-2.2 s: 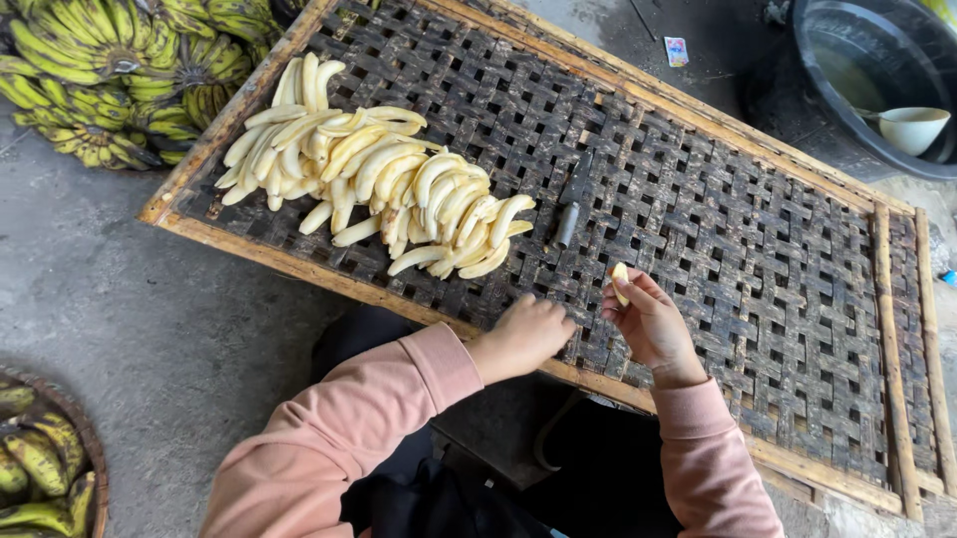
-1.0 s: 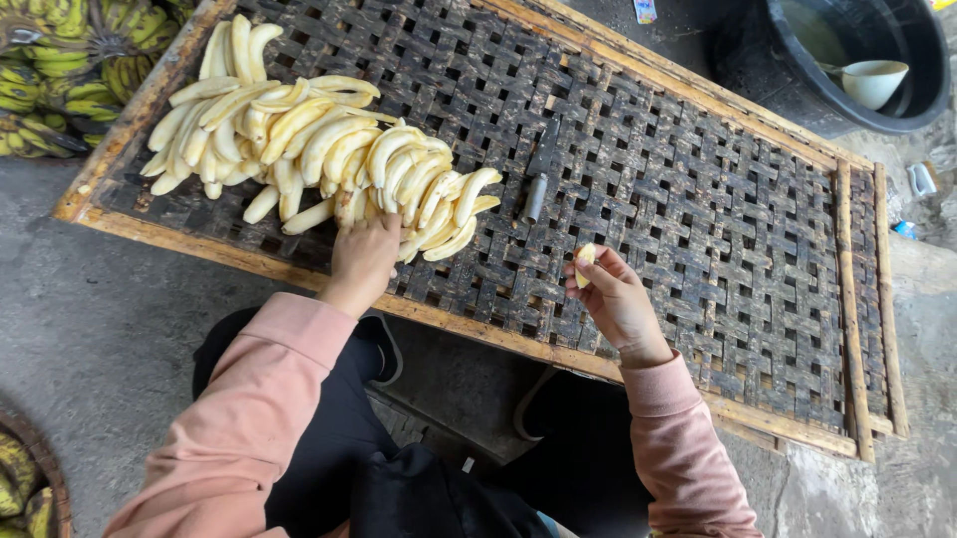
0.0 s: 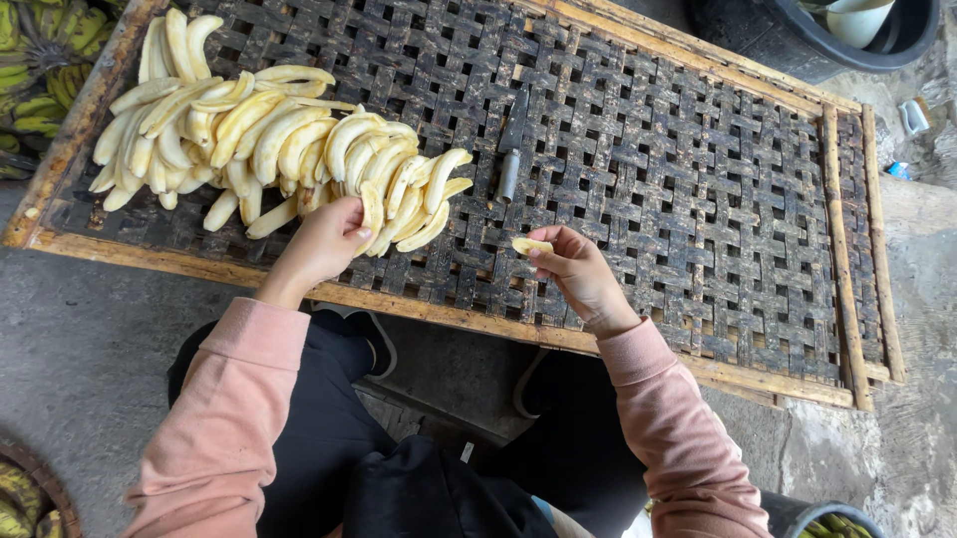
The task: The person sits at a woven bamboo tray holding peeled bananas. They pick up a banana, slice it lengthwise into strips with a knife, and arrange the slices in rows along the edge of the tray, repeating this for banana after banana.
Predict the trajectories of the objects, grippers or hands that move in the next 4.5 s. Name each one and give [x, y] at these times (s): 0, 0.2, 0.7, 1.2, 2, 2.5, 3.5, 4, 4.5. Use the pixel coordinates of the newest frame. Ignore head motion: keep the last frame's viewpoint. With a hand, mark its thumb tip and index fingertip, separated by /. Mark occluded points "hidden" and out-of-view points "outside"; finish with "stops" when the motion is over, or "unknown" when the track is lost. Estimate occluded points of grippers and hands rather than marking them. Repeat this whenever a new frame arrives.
short banana slice: [531, 245] [526, 247] [497, 252] [497, 253] [821, 355] [933, 437] [858, 394] [863, 393] [822, 378]
left hand: [376, 230]/[380, 211] [371, 223]/[371, 208] [384, 242]/[361, 216] [339, 215]/[328, 203] [425, 264]/[405, 258] unknown
right hand: [534, 250]/[531, 238] [529, 251]/[527, 241] [502, 253]/[499, 244] [504, 253]/[499, 245] [865, 379]/[866, 359] outside [905, 402]/[908, 397] [906, 401]/[911, 397] [858, 343]/[868, 328]

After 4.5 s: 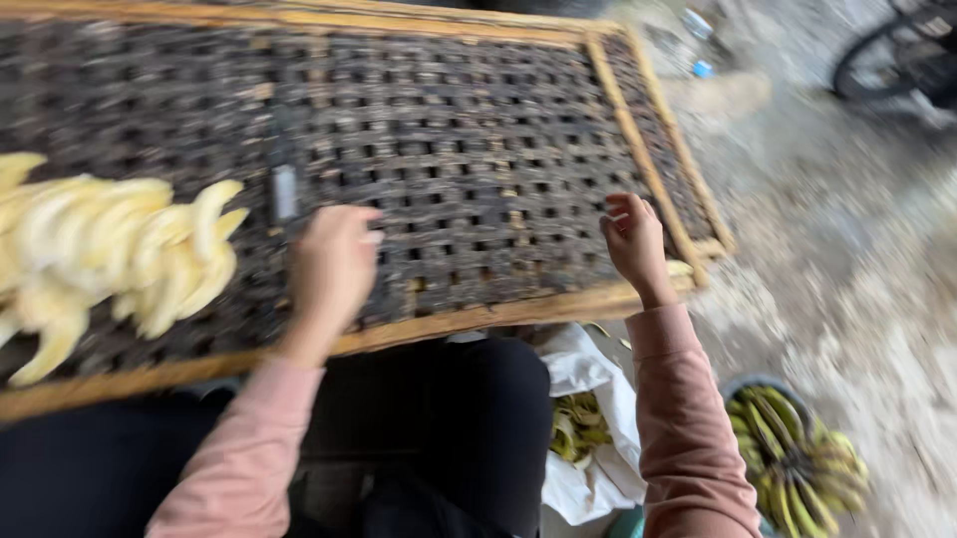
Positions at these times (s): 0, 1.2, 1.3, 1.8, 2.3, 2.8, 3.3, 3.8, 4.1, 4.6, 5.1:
curved banana slice: hidden [108, 177] [171, 181] [620, 197] [628, 257] [633, 247] stops
curved banana slice: hidden hidden hidden [551, 242] [595, 230] [636, 233] [631, 235] stops
curved banana slice: hidden hidden hidden hidden [611, 211] [621, 216] [635, 236] [622, 233] stops
curved banana slice: hidden [58, 253] [168, 218] [532, 204] [603, 202] [609, 205] [614, 208] [620, 211] [625, 215] [622, 189] [623, 223]
left hand: [373, 242]/[373, 225] outside [97, 203]/[106, 204] [571, 182]/[568, 192] [631, 205]/[632, 199] [648, 209]/[640, 204] [638, 227]/[635, 218] [648, 200]/[644, 203] [642, 189]/[652, 199] [633, 194]/[641, 185] [626, 213]/[628, 198]
right hand: [605, 220]/[606, 202] [9, 207]/[4, 188] [87, 196]/[89, 178] [624, 187]/[621, 179] [647, 237]/[645, 232] [672, 208]/[672, 204] [679, 243]/[679, 218] [674, 212]/[670, 204] [656, 197]/[659, 172] [646, 182]/[643, 171] [639, 200]/[636, 195]

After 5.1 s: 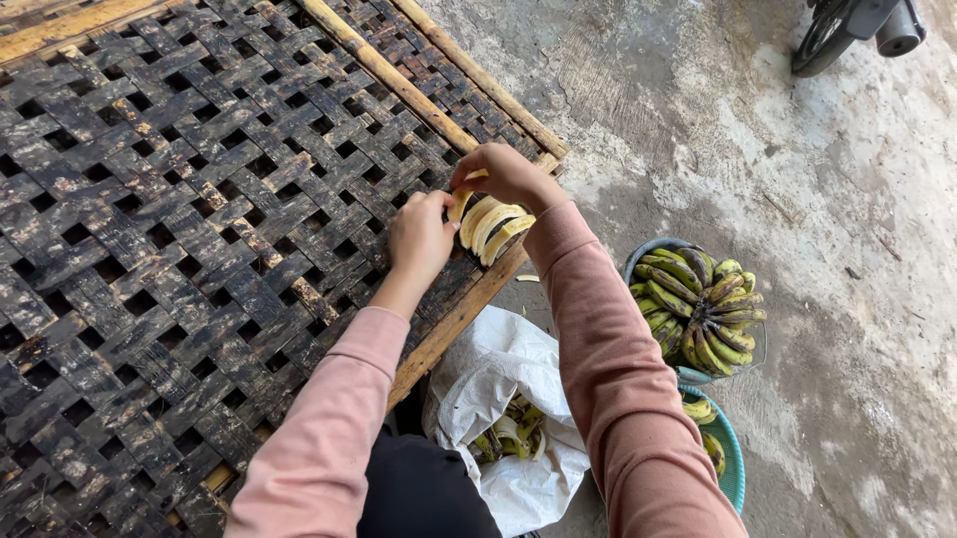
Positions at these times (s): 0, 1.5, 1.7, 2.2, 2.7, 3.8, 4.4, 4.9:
curved banana slice: hidden hidden hidden hidden hidden [248, 301] [422, 193] [424, 196]
curved banana slice: hidden hidden hidden hidden hidden hidden [354, 233] [405, 185]
curved banana slice: hidden hidden hidden hidden hidden [233, 294] [325, 209] [394, 185]
left hand: [455, 224]/[447, 201] outside outside unknown
right hand: [461, 190]/[454, 184] outside outside unknown

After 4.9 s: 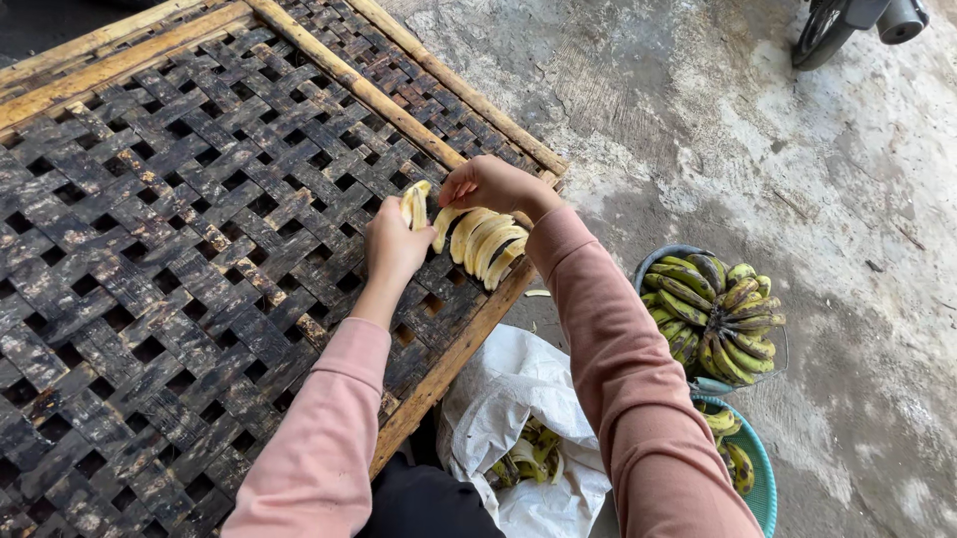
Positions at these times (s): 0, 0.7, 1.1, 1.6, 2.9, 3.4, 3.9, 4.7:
curved banana slice: [408, 206] [362, 184] [397, 202] [356, 184] [412, 179] [417, 179] [400, 193] [400, 193]
left hand: [434, 229]/[409, 212] [386, 192]/[384, 192] [413, 224]/[397, 211] [362, 189]/[357, 185] [386, 185]/[389, 177] [383, 185]/[379, 173] outside unknown
right hand: [455, 207]/[445, 202] [420, 189]/[410, 185] [431, 196]/[425, 195] [373, 210]/[357, 170] [438, 160]/[431, 158] [439, 161]/[413, 157] [63, 378]/outside outside

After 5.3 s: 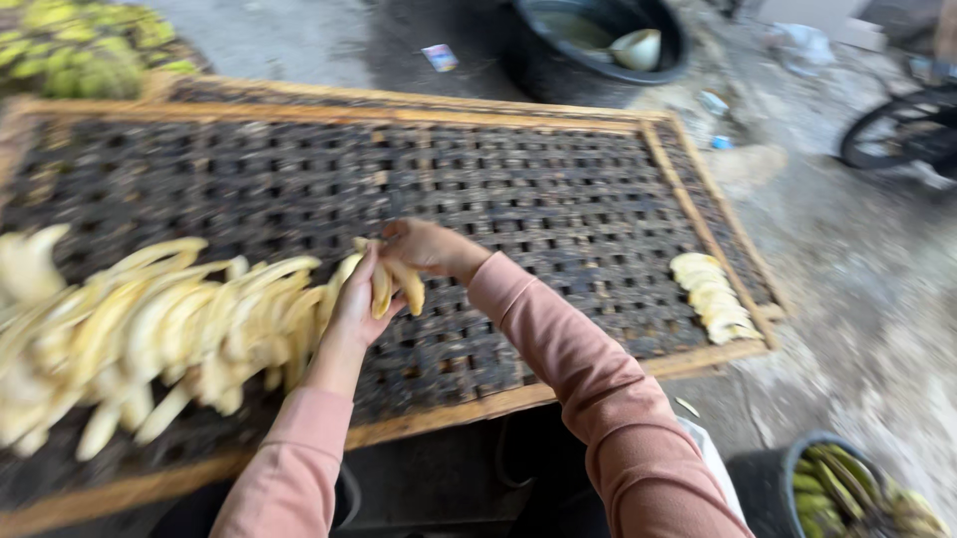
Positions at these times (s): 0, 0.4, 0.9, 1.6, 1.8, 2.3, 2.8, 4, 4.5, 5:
curved banana slice: hidden hidden [664, 231] [687, 257] stops
curved banana slice: hidden hidden [598, 270] [639, 239] [644, 239] [688, 228] [687, 245] stops
curved banana slice: hidden hidden [610, 273] [633, 267] [639, 267] hidden hidden [682, 237] stops
long banana slice: [381, 275] [521, 259] [575, 245] [618, 224] [624, 224] [653, 218] [666, 217] [681, 219] [686, 204] [672, 214]
left hand: [370, 246]/[394, 246] [550, 251]/[548, 249] [620, 237]/[616, 239] [659, 233]/[655, 222] [665, 234]/[662, 228] [688, 231]/[680, 224] [689, 217]/[687, 226] [696, 215]/[689, 208] [705, 198]/[703, 198] [679, 203]/[679, 204]
right hand: [377, 257]/[374, 244] [554, 283]/[553, 250] [677, 234]/[671, 229] [696, 249]/[692, 243] [692, 247]/[682, 245] [707, 219]/[703, 216] [710, 225]/[705, 221] [700, 208]/[696, 206] [698, 189]/[697, 187] [729, 210]/[730, 204]

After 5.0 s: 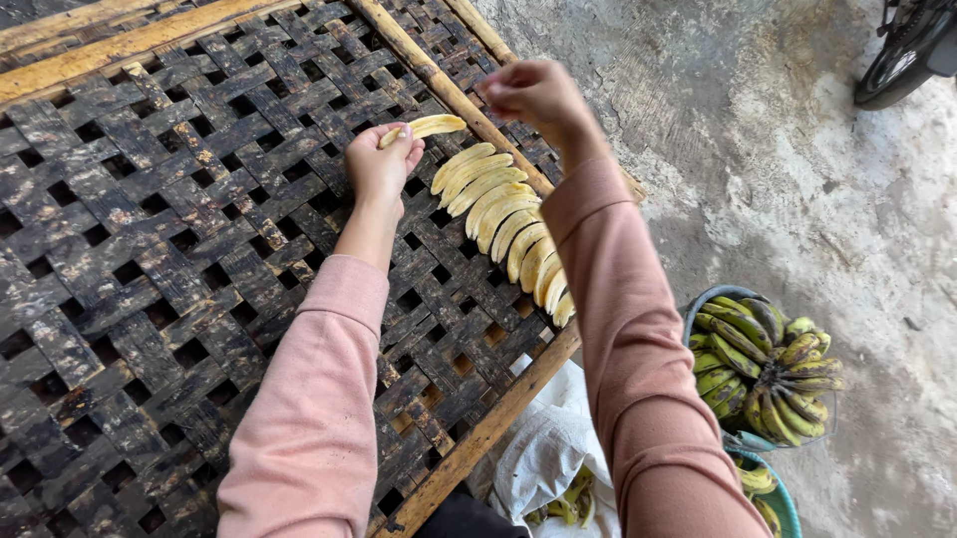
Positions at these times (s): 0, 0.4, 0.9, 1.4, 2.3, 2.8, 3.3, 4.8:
long banana slice: [423, 127] [453, 142] [458, 144] [460, 140] [446, 137] stops
left hand: [408, 124]/[410, 123] [431, 143]/[435, 145] [434, 150]/[433, 150] [479, 193]/[440, 141] [468, 242]/[426, 171] unknown
right hand: [499, 94]/[499, 79] [492, 126]/[485, 109] [465, 125]/[449, 126] [497, 134]/[448, 124] [494, 152]/[470, 142] [440, 258]/[401, 214] unknown

